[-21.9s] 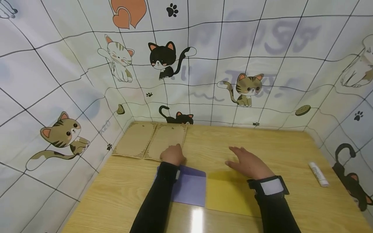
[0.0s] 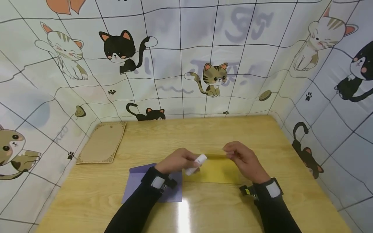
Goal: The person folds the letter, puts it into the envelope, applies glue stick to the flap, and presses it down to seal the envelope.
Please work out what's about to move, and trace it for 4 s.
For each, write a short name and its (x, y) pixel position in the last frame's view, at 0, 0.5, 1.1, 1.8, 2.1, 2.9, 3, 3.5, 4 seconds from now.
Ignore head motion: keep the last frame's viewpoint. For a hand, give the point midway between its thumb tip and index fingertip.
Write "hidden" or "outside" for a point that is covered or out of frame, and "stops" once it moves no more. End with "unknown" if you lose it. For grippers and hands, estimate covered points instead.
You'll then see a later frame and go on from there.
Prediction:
white glue stick: (196, 164) (203, 157) (205, 154) (206, 151) (207, 152) (221, 146) (229, 145) (215, 154) (219, 154)
left hand: (204, 166) (206, 156) (207, 152) (206, 149) (209, 150) (212, 157) (210, 164) (210, 180) (209, 179)
right hand: (226, 153) (254, 158) (214, 163) (217, 159) (219, 156) (222, 148) (226, 146) (217, 155) (222, 155)

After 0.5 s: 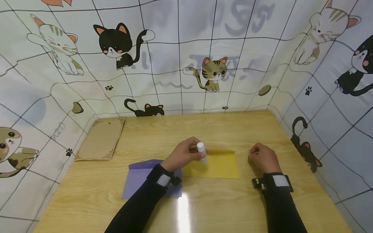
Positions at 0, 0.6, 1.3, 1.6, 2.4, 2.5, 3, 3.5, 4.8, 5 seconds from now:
white glue stick: (202, 153) (205, 150) (206, 147) (207, 148) (220, 142) (228, 141) (214, 150) (218, 149) (213, 150) (209, 150)
left hand: (206, 152) (206, 148) (206, 146) (209, 146) (212, 153) (210, 160) (209, 176) stops
right hand: (253, 154) (213, 159) (216, 155) (219, 152) (221, 144) (226, 142) (216, 151) (221, 151) (216, 152) (213, 153)

